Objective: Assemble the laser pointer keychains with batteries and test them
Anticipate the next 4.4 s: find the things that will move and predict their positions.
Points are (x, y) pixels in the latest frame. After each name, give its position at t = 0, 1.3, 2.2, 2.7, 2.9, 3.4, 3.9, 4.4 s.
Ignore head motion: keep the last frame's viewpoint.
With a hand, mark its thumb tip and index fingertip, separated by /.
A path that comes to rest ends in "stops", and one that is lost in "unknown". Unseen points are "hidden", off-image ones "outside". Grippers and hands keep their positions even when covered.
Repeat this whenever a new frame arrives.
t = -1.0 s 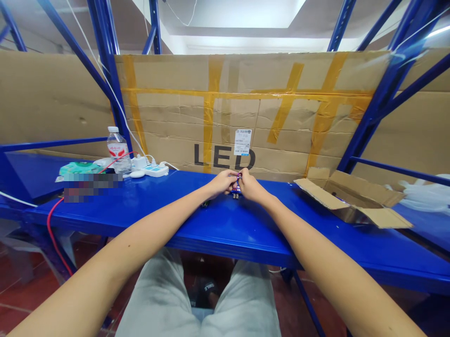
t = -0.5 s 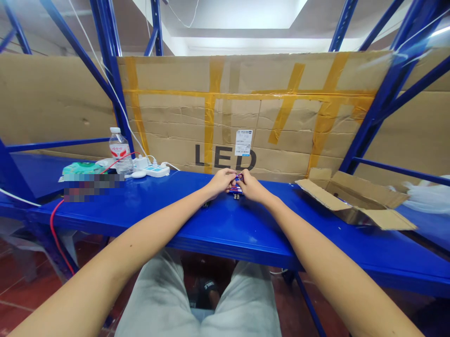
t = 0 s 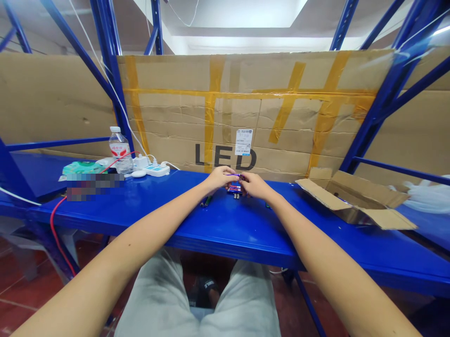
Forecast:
left hand: (240, 178)/(235, 175) (216, 151)/(230, 165) (212, 151)/(230, 162) (214, 152)/(230, 164) stops

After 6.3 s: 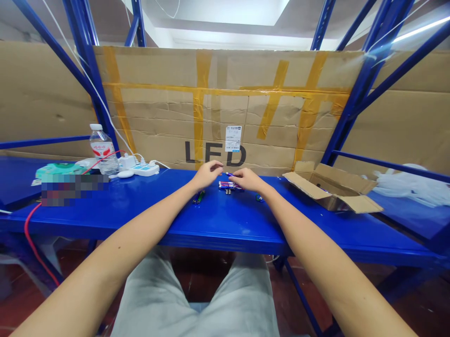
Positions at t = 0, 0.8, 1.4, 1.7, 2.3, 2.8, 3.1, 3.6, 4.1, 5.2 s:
green laser pointer keychain: (200, 197) (200, 197) (200, 197) (200, 197) (200, 197) (200, 197) (199, 198) (213, 199) (236, 178) (235, 181)
left hand: (224, 167)/(225, 166) (223, 174)/(225, 174) (219, 179)/(223, 179) (220, 181)/(222, 181) (220, 180)/(222, 181) (202, 186)/(203, 188) (201, 190)/(203, 192) (207, 192)/(209, 193) (226, 189)/(227, 189) (220, 193)/(222, 194)
right hand: (229, 178)/(238, 184) (237, 177)/(238, 176) (234, 180)/(234, 182) (235, 182)/(234, 183) (236, 181)/(233, 182) (223, 185)/(213, 188) (211, 195)/(198, 197) (215, 206)/(217, 205) (237, 182)/(239, 177) (236, 186)/(233, 179)

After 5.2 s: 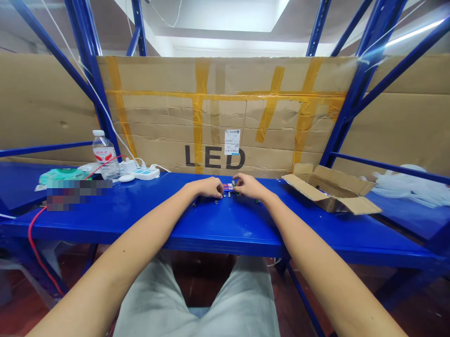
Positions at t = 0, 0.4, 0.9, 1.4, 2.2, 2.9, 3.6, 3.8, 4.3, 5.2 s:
left hand: (220, 197)/(221, 197) (218, 198)/(220, 197) (230, 185)/(232, 186) (231, 187)/(234, 187) (217, 197)/(219, 197) (235, 189)/(237, 189) (235, 187)/(236, 189) (234, 184)/(235, 184) (230, 182)/(234, 181) (234, 181)/(240, 178)
right hand: (235, 189)/(232, 182) (234, 192)/(235, 190) (233, 194)/(234, 192) (234, 194)/(234, 190) (233, 192)/(236, 190) (240, 196)/(235, 192) (240, 190)/(234, 190) (239, 188)/(233, 188) (240, 186)/(234, 185) (239, 186)/(234, 183)

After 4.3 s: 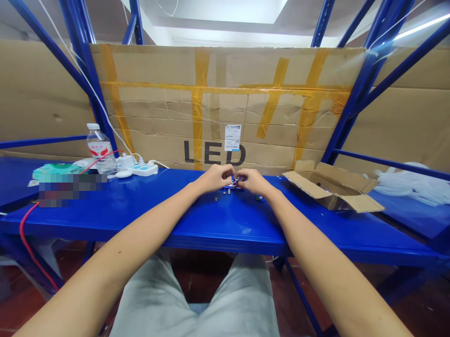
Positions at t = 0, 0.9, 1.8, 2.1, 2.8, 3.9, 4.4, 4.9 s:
stack of button batteries: (225, 191) (225, 191) (225, 191) (225, 191) (225, 191) (227, 191) (230, 182) (234, 180)
left hand: (230, 179)/(234, 178) (234, 177)/(240, 174) (234, 189)/(241, 186) (234, 184)/(241, 181) (233, 175)/(235, 176) (226, 192)/(224, 193) (228, 186)/(228, 186) (232, 182)/(236, 184)
right hand: (240, 182)/(234, 181) (239, 182)/(234, 180) (239, 184)/(238, 186) (238, 185)/(233, 185) (239, 182)/(234, 181) (236, 189)/(240, 185) (239, 195)/(236, 192) (237, 194)/(234, 191)

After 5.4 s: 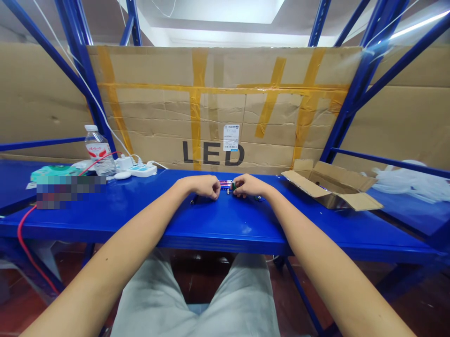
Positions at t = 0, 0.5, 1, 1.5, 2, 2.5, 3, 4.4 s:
green laser pointer keychain: (233, 186) (230, 184) (229, 176) stops
left hand: (213, 198)/(215, 199) (227, 180)/(228, 181) (226, 176)/(226, 178) stops
right hand: (235, 195)/(234, 191) (232, 190)/(231, 191) (229, 181)/(229, 176) (228, 177)/(229, 177) (230, 175)/(229, 180) (230, 174)/(232, 182) stops

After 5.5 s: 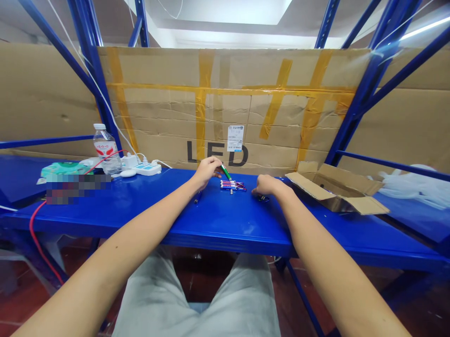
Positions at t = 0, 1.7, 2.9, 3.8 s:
green laser pointer keychain: (225, 171) (228, 180) (233, 178) (236, 174)
keychain end cap with clasp: (261, 197) (234, 172) (236, 188) (248, 185)
right hand: (253, 194)/(259, 194) (237, 175)/(233, 172) (231, 180)/(234, 186) (240, 175)/(238, 180)

